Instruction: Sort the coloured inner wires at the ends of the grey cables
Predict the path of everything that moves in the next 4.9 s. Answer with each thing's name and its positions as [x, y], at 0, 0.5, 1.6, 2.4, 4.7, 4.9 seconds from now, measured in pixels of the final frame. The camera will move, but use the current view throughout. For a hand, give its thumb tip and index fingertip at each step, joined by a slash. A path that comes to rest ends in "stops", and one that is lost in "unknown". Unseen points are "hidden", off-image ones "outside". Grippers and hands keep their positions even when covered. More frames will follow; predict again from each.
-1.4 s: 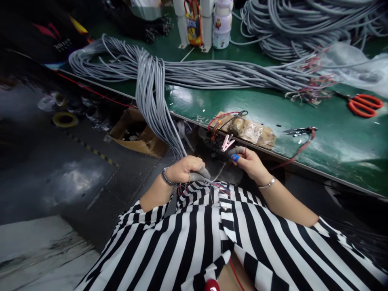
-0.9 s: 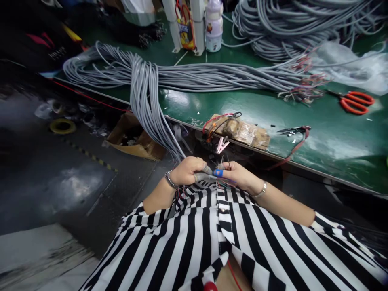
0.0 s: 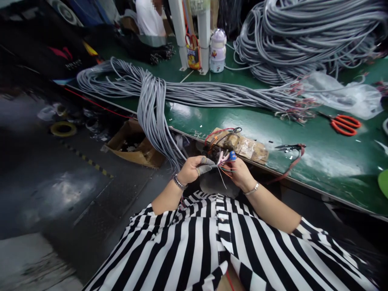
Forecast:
grey cable with coloured inner wires: [212, 167] [215, 169] [198, 185] hidden hidden hidden
grey cable with coloured inner wires: hidden hidden hidden hidden [201, 186] [193, 188]
left hand: [213, 169]/[213, 166] [216, 171]/[216, 170] [199, 188]/[202, 183] [228, 112]/[224, 101] [200, 195]/[203, 191] [192, 198]/[195, 196]
right hand: [232, 151]/[224, 164] [230, 148]/[228, 161] [234, 162]/[230, 170] [267, 143]/[260, 147] unknown

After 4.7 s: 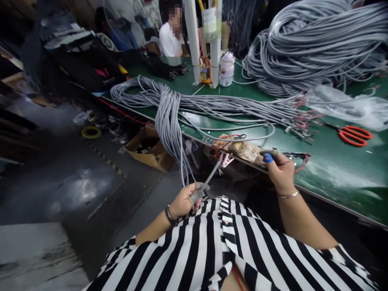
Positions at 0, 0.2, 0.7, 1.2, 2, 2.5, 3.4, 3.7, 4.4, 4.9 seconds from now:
grey cable with coloured inner wires: [206, 184] [199, 185] [201, 186] [200, 183] [186, 180] [191, 180] [191, 184] [183, 177] [208, 197] [212, 169]
left hand: [204, 190]/[208, 190] [197, 193]/[200, 193] [201, 195]/[200, 196] [210, 187]/[206, 185] [185, 180]/[190, 189] [193, 181]/[193, 186] [187, 182]/[189, 186] [183, 178]/[187, 181] [206, 197]/[209, 200] [212, 170]/[213, 169]

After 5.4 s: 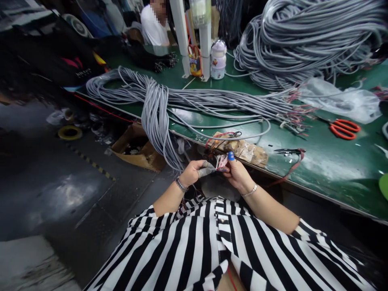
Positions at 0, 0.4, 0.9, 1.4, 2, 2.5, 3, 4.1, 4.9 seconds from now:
grey cable with coloured inner wires: [212, 170] [215, 171] [213, 180] [209, 183] [216, 172] [207, 188] hidden hidden hidden
grey cable with coloured inner wires: hidden hidden hidden hidden hidden hidden hidden [198, 194] [181, 184]
left hand: [213, 171]/[213, 170] [217, 174]/[216, 173] [213, 182]/[214, 182] [209, 184]/[211, 183] [217, 174]/[216, 173] [209, 189]/[211, 188] [236, 147]/[241, 141] [194, 200]/[194, 197] [181, 188]/[182, 188]
right hand: [231, 151]/[226, 164] [230, 151]/[226, 165] [235, 153]/[226, 165] [228, 157]/[222, 167] [230, 153]/[224, 164] [235, 156]/[225, 167] [235, 164]/[227, 173] [201, 191]/[202, 191] [193, 180]/[189, 175]

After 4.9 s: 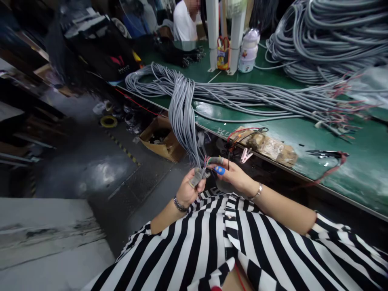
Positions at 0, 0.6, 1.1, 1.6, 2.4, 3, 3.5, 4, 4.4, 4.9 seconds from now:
grey cable with coloured inner wires: [202, 171] [207, 171] [208, 171] [203, 167] [209, 177] [225, 187] [226, 187] [229, 174] [232, 161] [236, 164]
left hand: [203, 174]/[203, 175] [207, 175]/[206, 174] [208, 172]/[207, 174] [205, 170]/[204, 171] [210, 179]/[212, 178] [228, 189]/[227, 185] [226, 188]/[227, 188] [230, 177]/[231, 174] [234, 164]/[233, 161] [237, 166]/[236, 164]
right hand: [214, 168]/[210, 164] [213, 172]/[213, 173] [219, 175]/[220, 168] [222, 181]/[227, 185] [238, 178]/[240, 184] [241, 172]/[239, 188] [233, 185]/[231, 186] [255, 156]/[250, 168] [252, 150]/[245, 161] [251, 147]/[243, 155]

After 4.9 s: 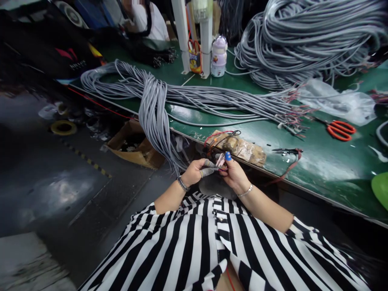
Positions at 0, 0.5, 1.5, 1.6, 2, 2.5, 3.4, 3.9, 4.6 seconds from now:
grey cable with coloured inner wires: [213, 169] [209, 186] [213, 173] [210, 174] hidden hidden hidden hidden hidden
grey cable with coloured inner wires: hidden hidden hidden hidden hidden [232, 127] [184, 181] [188, 177] [197, 176]
left hand: [215, 172]/[214, 169] [210, 186]/[210, 184] [215, 175]/[214, 172] [212, 178]/[212, 176] [205, 171]/[207, 167] [229, 130]/[232, 123] [178, 181]/[179, 179] [176, 180]/[176, 179] [204, 181]/[205, 179]
right hand: [226, 152]/[220, 160] [232, 156]/[222, 166] [227, 153]/[221, 162] [229, 153]/[222, 163] [234, 160]/[225, 169] [234, 174]/[230, 178] [225, 179]/[216, 165] [212, 181]/[208, 177] [196, 186]/[203, 184]

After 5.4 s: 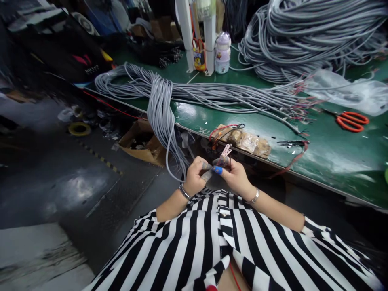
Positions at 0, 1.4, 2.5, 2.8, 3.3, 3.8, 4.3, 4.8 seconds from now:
grey cable with coloured inner wires: [209, 171] [203, 173] [213, 159] [216, 160] [217, 166] [211, 177] hidden hidden
left hand: [214, 171]/[210, 171] [201, 173]/[207, 178] [214, 160]/[215, 160] [219, 162]/[219, 162] [218, 168]/[219, 167] [212, 179]/[214, 177] [209, 147]/[212, 145] [241, 118]/[241, 107]
right hand: [213, 170]/[214, 162] [212, 174]/[208, 174] [233, 146]/[228, 158] [233, 141]/[227, 154] [236, 143]/[229, 155] [236, 146]/[227, 158] [243, 149]/[232, 161] [240, 155]/[230, 165]

